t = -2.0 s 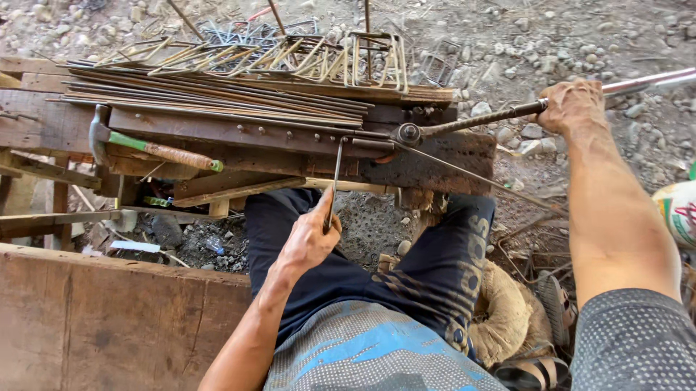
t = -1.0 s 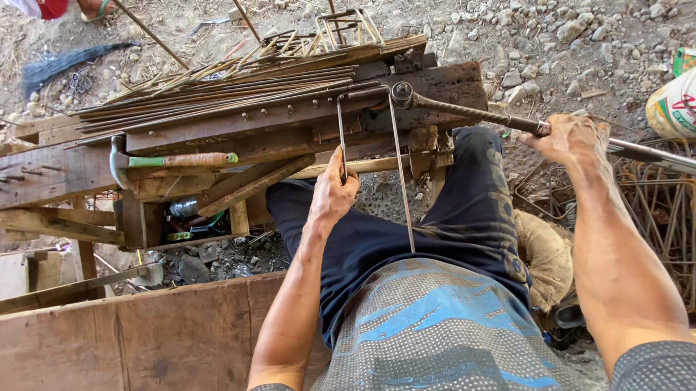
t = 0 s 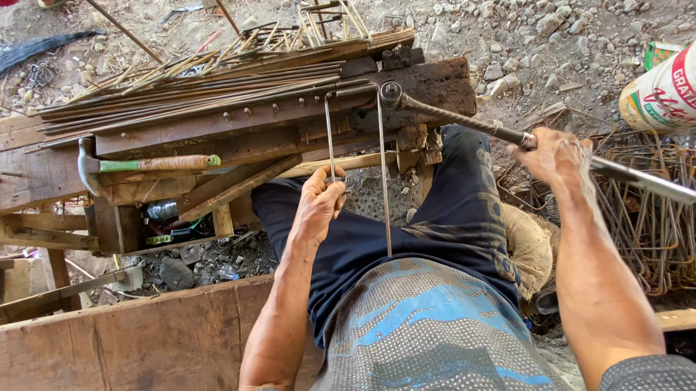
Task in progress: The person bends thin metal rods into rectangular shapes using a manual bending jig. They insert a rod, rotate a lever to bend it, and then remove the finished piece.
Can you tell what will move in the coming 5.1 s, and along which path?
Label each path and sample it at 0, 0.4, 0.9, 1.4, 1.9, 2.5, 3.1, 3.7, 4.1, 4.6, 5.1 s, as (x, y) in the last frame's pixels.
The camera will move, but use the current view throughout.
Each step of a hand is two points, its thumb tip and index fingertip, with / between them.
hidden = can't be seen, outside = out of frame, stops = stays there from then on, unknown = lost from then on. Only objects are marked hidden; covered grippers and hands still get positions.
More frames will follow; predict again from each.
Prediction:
thin bent metal rod: (376, 92) (375, 91) (377, 89) (368, 68) (360, 65) (357, 59) (358, 54) (292, 59) (301, 79) (298, 115) (292, 105)
long metal bending lever: (541, 144) (537, 130) (538, 125) (533, 95) outside stops
left hand: (342, 184)/(343, 177) (340, 189)/(348, 180) (409, 228)/(416, 223) (407, 153)/(425, 158) (303, 64)/(291, 35) (304, 27)/(310, 21) (294, 30)/(304, 13) (281, 123)/(269, 105) (292, 127)/(299, 113) (288, 149)/(280, 133) (276, 131)/(273, 113)
right hand: (506, 145)/(531, 153) (507, 135)/(521, 131) (509, 131)/(522, 126) (456, 139)/(453, 88) outside outside outside outside outside/(492, 9) (447, 77)/(433, 84) (422, 75)/(408, 78)

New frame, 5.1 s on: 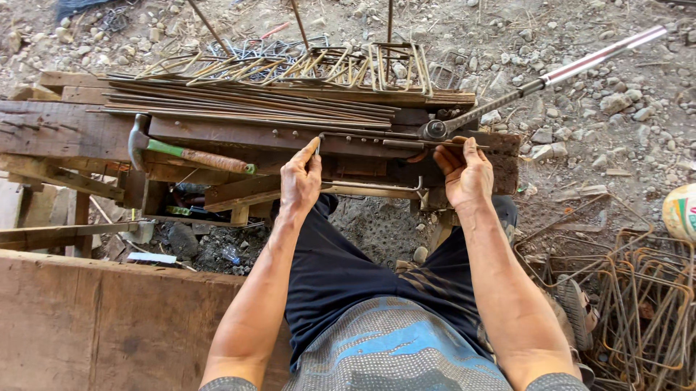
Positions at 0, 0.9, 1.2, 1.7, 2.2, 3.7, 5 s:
long metal bending lever: (549, 79) (543, 49) (559, 45) (567, 65) (593, 107) (578, 231) (576, 199)
left hand: (317, 156)/(320, 138) (318, 156)/(317, 136) (317, 158)/(314, 137) (363, 169)/(358, 148) (412, 193)/(409, 191) (414, 195)/(413, 190) (345, 199)/(344, 136)
right hand: (473, 140)/(458, 139) (514, 105)/(514, 81) (537, 85)/(525, 77) (536, 105)/(547, 102) (540, 113)/(570, 123) (544, 219)/(564, 236) (566, 206)/(570, 212)

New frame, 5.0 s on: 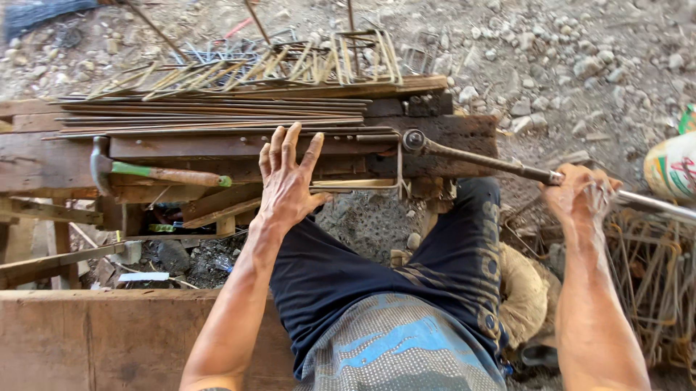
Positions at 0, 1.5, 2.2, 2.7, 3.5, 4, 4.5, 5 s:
thin bent metal rod: (326, 135) (339, 192) (345, 194) (347, 188) (345, 188) (344, 188) (345, 190) (344, 183)
long metal bending lever: (559, 179) (560, 175) (558, 143) (529, 78) (522, 71) (559, 143) (532, 249) (557, 179)
left hand: (330, 199)/(320, 136) (393, 250)/(384, 243) (399, 249)/(393, 212) (406, 247)/(399, 212) (404, 248)/(397, 211) (399, 242)/(397, 204) (398, 239)/(394, 203) (410, 230)/(404, 200)
right hand: (551, 180)/(556, 185) (541, 171)/(557, 182) (535, 142)/(558, 158) (516, 87)/(536, 89) (512, 88)/(524, 78) (525, 143)/(557, 153) (506, 244)/(528, 263) (532, 178)/(554, 186)

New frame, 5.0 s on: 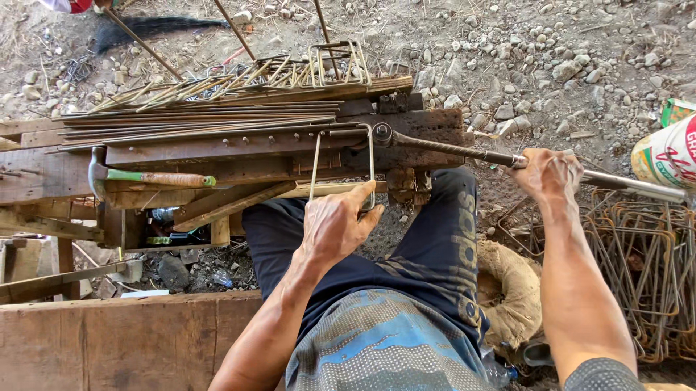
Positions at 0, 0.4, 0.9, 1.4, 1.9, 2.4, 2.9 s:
thin bent metal rod: (315, 168) (311, 144) (340, 131) (314, 123) (250, 102) (315, 166) (343, 193)
long metal bending lever: (527, 164) (522, 182) (521, 192) (526, 183) (516, 170) (507, 129) (507, 129)
left hand: (379, 209)/(374, 183) (380, 165)/(371, 161) (379, 155)/(367, 150) (314, 123)/(324, 128) (170, 130)/(183, 134) (274, 188)/(283, 191) (313, 229)/(329, 224)
right hand: (504, 165)/(526, 171) (487, 183)/(524, 198) (501, 192)/(523, 202) (504, 182)/(524, 195) (474, 175)/(485, 154) (402, 120)/(353, 89) (392, 116)/(352, 115)

